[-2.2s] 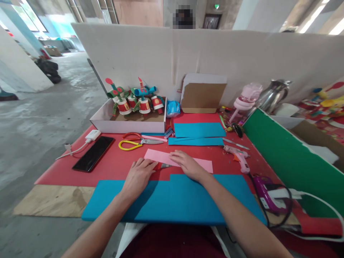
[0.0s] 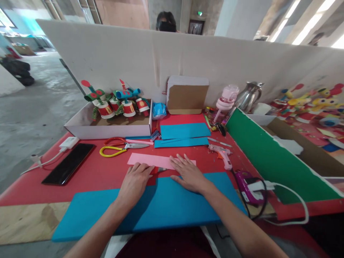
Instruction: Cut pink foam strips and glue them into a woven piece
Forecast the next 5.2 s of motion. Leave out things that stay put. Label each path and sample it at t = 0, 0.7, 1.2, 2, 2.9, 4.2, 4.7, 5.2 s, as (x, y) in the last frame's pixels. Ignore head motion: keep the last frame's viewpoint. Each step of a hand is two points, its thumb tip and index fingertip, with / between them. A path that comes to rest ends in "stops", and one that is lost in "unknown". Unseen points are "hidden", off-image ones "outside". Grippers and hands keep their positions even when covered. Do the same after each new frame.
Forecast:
pink foam strip: (162, 162) (159, 159) (159, 158) (159, 159) (160, 158) (162, 155) (161, 155) (159, 155)
red-handled knife: (154, 171) (148, 169) (153, 169) (158, 169) (160, 169) stops
left hand: (147, 172)/(154, 166) (145, 169)/(151, 163) (148, 169)/(154, 164) (152, 170)/(158, 165) (155, 170)/(161, 165) (156, 166)/(162, 162) stops
right hand: (168, 177)/(167, 159) (179, 178)/(175, 162) (179, 180)/(175, 161) (178, 180)/(175, 162) (189, 179)/(183, 165) (184, 165)/(177, 161) (182, 166)/(175, 162) (180, 167)/(173, 162)

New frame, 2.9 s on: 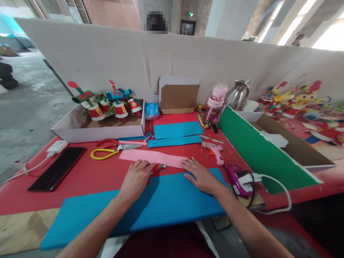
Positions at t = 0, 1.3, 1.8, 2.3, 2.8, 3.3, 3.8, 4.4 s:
red-handled knife: (154, 168) (156, 166) (155, 166) (155, 167) (156, 168) (158, 166) (159, 166) (163, 167)
left hand: (149, 170)/(155, 164) (151, 165)/(157, 162) (149, 165)/(156, 163) (149, 166)/(156, 164) (151, 167)/(158, 164) (153, 166)/(158, 162) (153, 166)/(159, 163) (157, 168)/(163, 164)
right hand: (183, 177)/(177, 163) (178, 163)/(171, 160) (177, 164)/(169, 161) (175, 165)/(168, 161) (174, 166)/(168, 161) (176, 162)/(170, 159) stops

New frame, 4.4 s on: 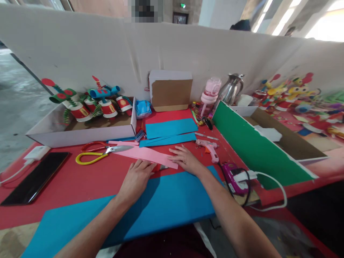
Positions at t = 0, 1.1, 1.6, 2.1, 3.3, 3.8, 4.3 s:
pink foam strip: (147, 155) (147, 155) (145, 155) (151, 155) (162, 157) (160, 158) (157, 158)
red-handled knife: (155, 168) (72, 182) (49, 196) stops
left hand: (149, 170)/(156, 165) (69, 183)/(75, 174) (124, 159)/(132, 155) (132, 157)/(142, 157) (142, 150)/(144, 154) (141, 150)/(144, 153) (131, 147)/(138, 147)
right hand: (171, 161)/(165, 159) (173, 158)/(166, 154) (156, 166)/(156, 154) (167, 162)/(163, 156) (186, 143)/(183, 144) (183, 174)/(186, 176) unknown

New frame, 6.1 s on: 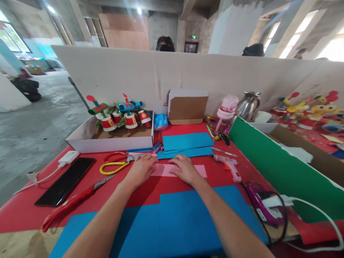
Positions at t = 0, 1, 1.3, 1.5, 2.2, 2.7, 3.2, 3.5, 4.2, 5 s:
pink foam strip: (173, 170) (174, 167) (174, 166) (173, 165) (164, 148) (154, 140) (158, 174) (155, 174) (155, 177) (162, 177)
left hand: (152, 166)/(157, 165) (156, 163)/(160, 158) (158, 163)/(163, 159) (158, 163)/(162, 161) (139, 149)/(142, 152) (136, 148)/(136, 150) (152, 171)/(149, 173) (150, 169)/(148, 172) (153, 170)/(150, 173) unknown
right hand: (169, 170)/(168, 163) (173, 164)/(175, 167) (175, 163)/(174, 164) (174, 163)/(173, 163) (173, 162)/(172, 164) (175, 166)/(177, 155) (183, 160)/(182, 166) (171, 181)/(164, 167) (160, 194)/(158, 181) (160, 190)/(161, 176)

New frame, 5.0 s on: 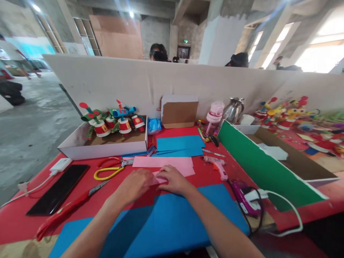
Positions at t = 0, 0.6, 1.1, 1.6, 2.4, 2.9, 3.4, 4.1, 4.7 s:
pink foam strip: (156, 178) (161, 179) (160, 186) (158, 183) (159, 189) stops
right hand: (155, 191)/(155, 178) (161, 183)/(163, 186) (164, 187)/(161, 185) (166, 181)/(169, 184) (161, 188)/(158, 189) (185, 183)/(183, 186) (183, 177)/(188, 187) (183, 178)/(190, 186) (183, 176)/(190, 185)

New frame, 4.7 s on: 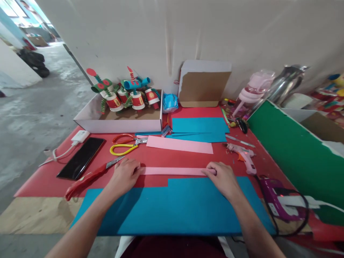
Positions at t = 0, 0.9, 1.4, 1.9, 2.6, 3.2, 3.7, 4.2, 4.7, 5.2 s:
pink foam strip: (174, 171) (175, 170) (175, 170) (173, 170) (175, 170) (176, 163) (175, 162) (180, 163) (179, 163) (178, 164)
left hand: (141, 166)/(138, 173) (142, 164)/(137, 171) (142, 163)/(137, 171) (141, 164)/(138, 168) (141, 165)/(138, 168) (146, 160)/(143, 161) (144, 159)/(158, 153) (151, 164)/(168, 164) (151, 164)/(169, 163) (155, 167)/(170, 163)
right hand: (202, 165)/(208, 175) (203, 166)/(208, 174) (204, 165)/(208, 174) (206, 171)/(209, 174) (209, 171)/(210, 170) (210, 162)/(211, 162) (211, 161)/(208, 152) (217, 161)/(202, 143) (165, 194)/(167, 167) (164, 193)/(168, 165)

